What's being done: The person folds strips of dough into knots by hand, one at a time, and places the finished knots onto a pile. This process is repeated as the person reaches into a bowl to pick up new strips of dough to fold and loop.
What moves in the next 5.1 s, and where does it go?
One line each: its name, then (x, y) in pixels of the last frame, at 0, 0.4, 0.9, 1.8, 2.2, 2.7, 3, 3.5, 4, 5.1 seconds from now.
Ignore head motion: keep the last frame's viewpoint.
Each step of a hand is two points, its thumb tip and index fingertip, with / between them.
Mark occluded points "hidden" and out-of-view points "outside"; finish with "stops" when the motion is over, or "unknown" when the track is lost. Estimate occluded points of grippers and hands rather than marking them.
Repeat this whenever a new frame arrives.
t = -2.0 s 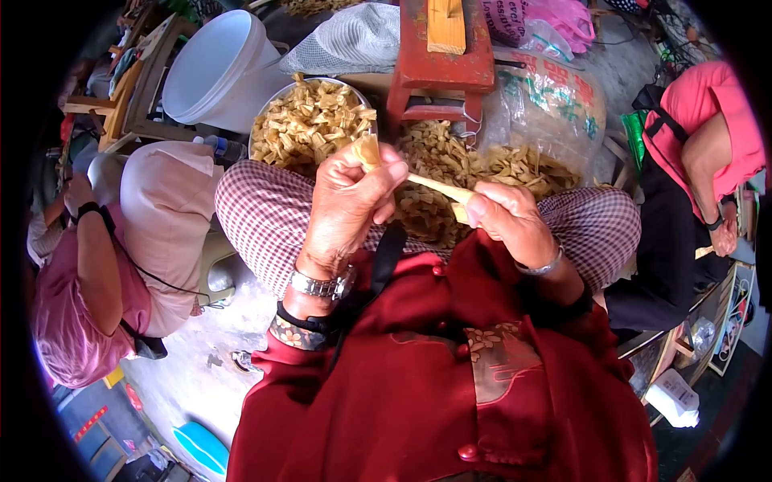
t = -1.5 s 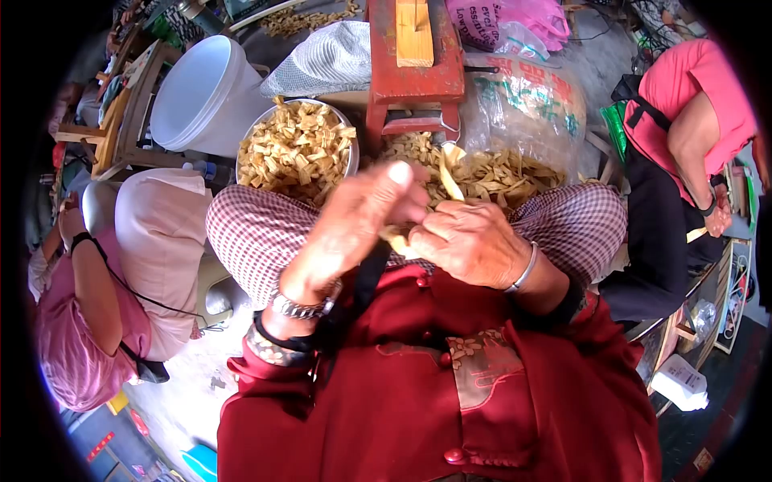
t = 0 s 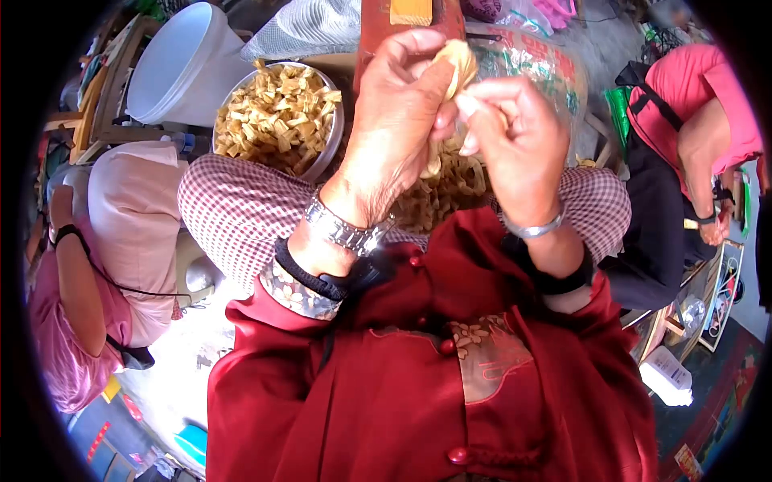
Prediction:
pale yellow dough strip: (456, 70) (421, 90) (434, 97) (462, 122) (468, 125) (455, 141) (461, 152) (477, 140) (487, 145) outside
left hand: (450, 51)/(455, 45) (415, 78)/(430, 91) (430, 75)/(437, 92) (447, 133)/(461, 117) (461, 147)/(462, 127) (450, 136)/(448, 133) (459, 156)/(467, 143) (445, 166)/(451, 122) (440, 172)/(444, 128) outside
right hand: (465, 105)/(473, 100) (438, 156)/(431, 118) (438, 143)/(441, 128) (466, 131)/(470, 118) (466, 124)/(471, 117) (481, 129)/(458, 132) (483, 133)/(470, 139) (521, 122)/(491, 129) (448, 154)/(440, 159) outside

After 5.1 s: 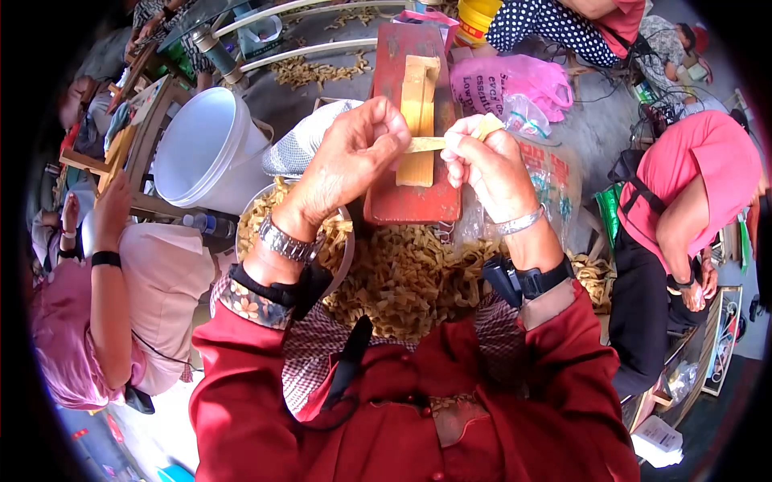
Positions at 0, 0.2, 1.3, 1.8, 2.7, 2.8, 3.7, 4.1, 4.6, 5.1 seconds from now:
pale yellow dough strip: (427, 143) (428, 131) (424, 124) (418, 122) (405, 251) (404, 262) hidden hidden hidden hidden
pale yellow dough strip: hidden hidden hidden hidden hidden hidden hidden hidden (481, 256) (472, 272)
left hand: (407, 133)/(401, 139) (411, 120)/(403, 128) (421, 121)/(414, 116) (404, 114)/(404, 115) (403, 250)/(397, 247) (392, 258)/(393, 257) (401, 258)/(395, 250) (403, 263)/(397, 255) stops
right hand: (455, 136)/(453, 138) (454, 125)/(452, 127) (436, 121)/(431, 124) (444, 122)/(434, 124) (485, 232)/(480, 238) (479, 259)/(476, 264) (464, 269)/(460, 265) (462, 264)/(460, 260) (479, 259)/(481, 258) (479, 268)/(480, 267)

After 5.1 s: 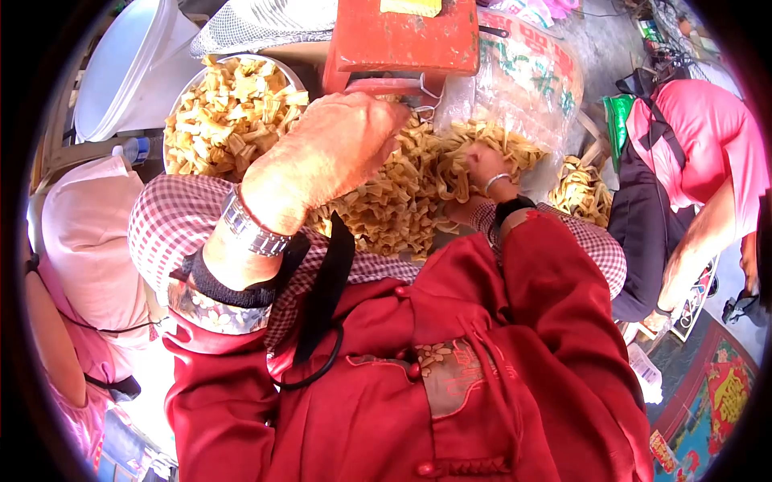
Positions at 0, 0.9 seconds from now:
pale yellow dough strip: (460, 159) (492, 141)
left hand: (392, 137)/(387, 127) (416, 157)/(418, 126)
right hand: (469, 154)/(470, 154) (509, 110)/(481, 109)

